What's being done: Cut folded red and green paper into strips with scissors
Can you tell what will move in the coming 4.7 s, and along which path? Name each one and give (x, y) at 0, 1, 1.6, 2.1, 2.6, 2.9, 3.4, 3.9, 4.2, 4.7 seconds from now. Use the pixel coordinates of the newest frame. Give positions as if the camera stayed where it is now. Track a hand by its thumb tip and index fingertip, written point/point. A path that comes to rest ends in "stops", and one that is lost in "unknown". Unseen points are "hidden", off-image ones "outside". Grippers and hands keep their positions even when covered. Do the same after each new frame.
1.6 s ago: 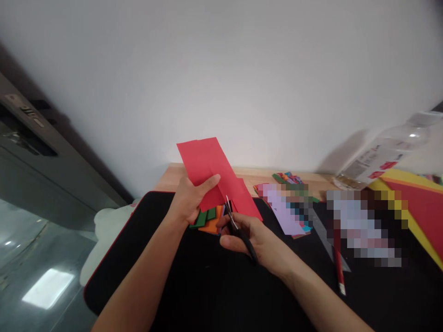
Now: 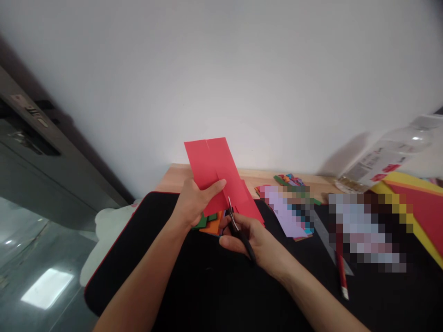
left hand: (228, 180)/(224, 176) (228, 182)/(223, 176) (227, 181)/(222, 175) (227, 181)/(221, 176) (226, 179)/(221, 176) (222, 177)/(216, 173) (226, 179)/(221, 174) stops
right hand: (215, 246)/(223, 234) (218, 237)/(222, 233) stops

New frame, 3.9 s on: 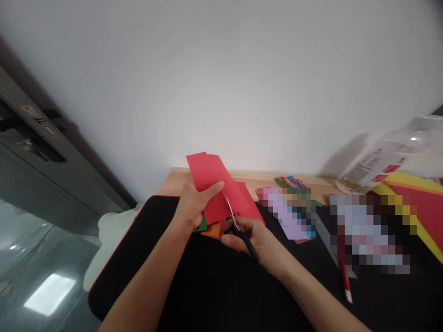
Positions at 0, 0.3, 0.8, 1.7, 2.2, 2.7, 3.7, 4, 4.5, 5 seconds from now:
red paper sheet: (213, 185) (212, 186) (212, 186) (210, 188) (219, 191) (219, 193) (219, 192) (202, 179) (213, 191) (218, 197)
left hand: (225, 182)/(221, 180) (226, 182)/(221, 180) (225, 182)/(221, 180) (218, 178)/(214, 175) (225, 183)/(221, 179) (224, 183)/(220, 180) (223, 183)/(220, 181) (208, 174)/(203, 172) (216, 177)/(214, 177) (224, 180)/(221, 182)
right hand: (220, 238)/(223, 237) (219, 239)/(225, 239) (220, 237)/(228, 240) (218, 239)/(224, 238) (221, 245)/(226, 239) (221, 241)/(226, 242) (220, 236)/(226, 241) (218, 244)/(226, 242) (220, 250)/(216, 217) (221, 258)/(220, 234)

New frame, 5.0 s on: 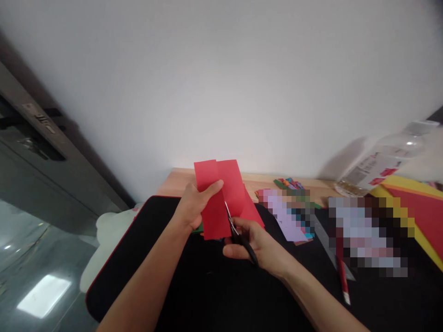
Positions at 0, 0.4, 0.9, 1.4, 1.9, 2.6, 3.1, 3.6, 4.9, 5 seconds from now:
black-handled scissors: (235, 231) (240, 230) (240, 228) (240, 228) (240, 227) (238, 230) (238, 230) (238, 230) (255, 217) (270, 204)
red paper sheet: (219, 197) (226, 201) (226, 201) (225, 201) (224, 201) (219, 203) (224, 208) (224, 210) (215, 199) (218, 203)
left hand: (224, 181)/(222, 183) (231, 186)/(227, 188) (230, 186)/(227, 188) (230, 186)/(227, 186) (230, 186)/(227, 186) (221, 180)/(219, 182) (229, 185)/(223, 188) (228, 185)/(221, 189) (216, 177)/(212, 177) (220, 178)/(216, 179)
right hand: (221, 259)/(220, 235) (223, 255)/(217, 233) (224, 244)/(220, 233) (224, 245)/(224, 237) (224, 238)/(227, 241) (222, 242)/(228, 243) (225, 249)/(223, 237) (222, 244)/(225, 241) (230, 219)/(240, 219) (246, 204)/(255, 201)

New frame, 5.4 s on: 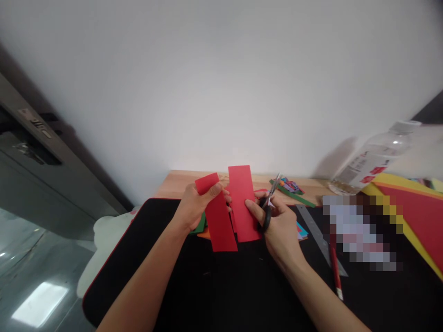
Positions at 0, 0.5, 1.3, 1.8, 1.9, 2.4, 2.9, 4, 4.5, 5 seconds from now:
black-handled scissors: (269, 200) (261, 205) (260, 203) (253, 209) (247, 214) (239, 221) (252, 212) (262, 208) (269, 200) (276, 198)
red paper sheet: (217, 214) (222, 208) (246, 234) stops
red paper strip: (244, 203) (249, 243) stops
folded red paper with several creases: hidden hidden (203, 193) (203, 193) (202, 194) (201, 186) (227, 198) (240, 199) (229, 195) (231, 191)
left hand: (224, 185)/(225, 189) (214, 175)/(216, 197) (207, 201)/(200, 190) (206, 202)/(196, 187) (205, 202)/(195, 186) (202, 193)/(191, 172) (237, 195)/(215, 163) (246, 210)/(244, 201) (232, 199)/(230, 189) (228, 192)/(227, 182)
right hand: (246, 201)/(254, 197) (243, 201)/(250, 197) (259, 211)/(256, 205) (239, 209)/(241, 204) (230, 215)/(234, 207) (221, 224)/(223, 211) (226, 220)/(237, 199) (241, 205)/(251, 192) (249, 200)/(255, 189) (257, 194)/(261, 190)

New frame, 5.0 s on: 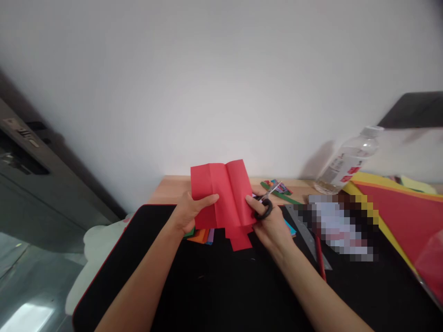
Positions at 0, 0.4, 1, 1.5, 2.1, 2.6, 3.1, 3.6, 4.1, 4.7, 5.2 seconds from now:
black-handled scissors: (265, 200) (259, 203) (228, 232) (225, 234) stops
folded red paper with several creases: (223, 195) (194, 184) (199, 184) (202, 185) (207, 184) stops
left hand: (220, 196)/(219, 186) (197, 183)/(190, 179) (199, 181)/(194, 179) (204, 180)/(199, 182) (209, 186)/(204, 190) stops
right hand: (248, 197)/(252, 193) (243, 200)/(244, 194) (215, 251)/(211, 235) (212, 257)/(209, 238) (212, 253)/(209, 235) (211, 250)/(209, 237) (209, 250)/(210, 236) (210, 251)/(211, 239) (209, 249)/(212, 242) stops

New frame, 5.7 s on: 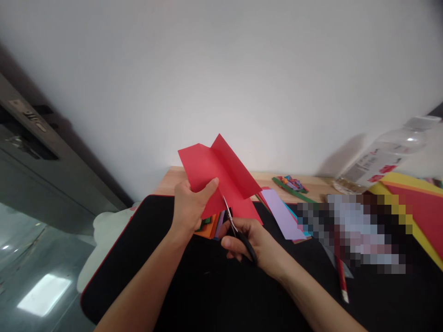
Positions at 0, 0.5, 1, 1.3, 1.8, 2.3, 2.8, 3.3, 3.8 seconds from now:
folded red paper with several creases: (217, 175) (217, 175) (224, 179) (224, 180) (225, 180) (224, 180) (225, 182) (217, 184) (222, 188)
left hand: (219, 179)/(212, 185) (219, 179)/(213, 183) (223, 181)/(219, 185) (223, 182)/(220, 184) (224, 183)/(221, 186) (224, 183)/(221, 188) (223, 183)/(220, 187) (215, 177)/(212, 173) (217, 177)/(213, 180)
right hand: (217, 242)/(221, 242) (217, 242)/(223, 244) (219, 237)/(219, 235) (220, 239)/(219, 234) (220, 238)/(219, 233) (220, 237)/(221, 236) (220, 238)/(223, 238) (214, 246)/(221, 243) (217, 251)/(227, 245)

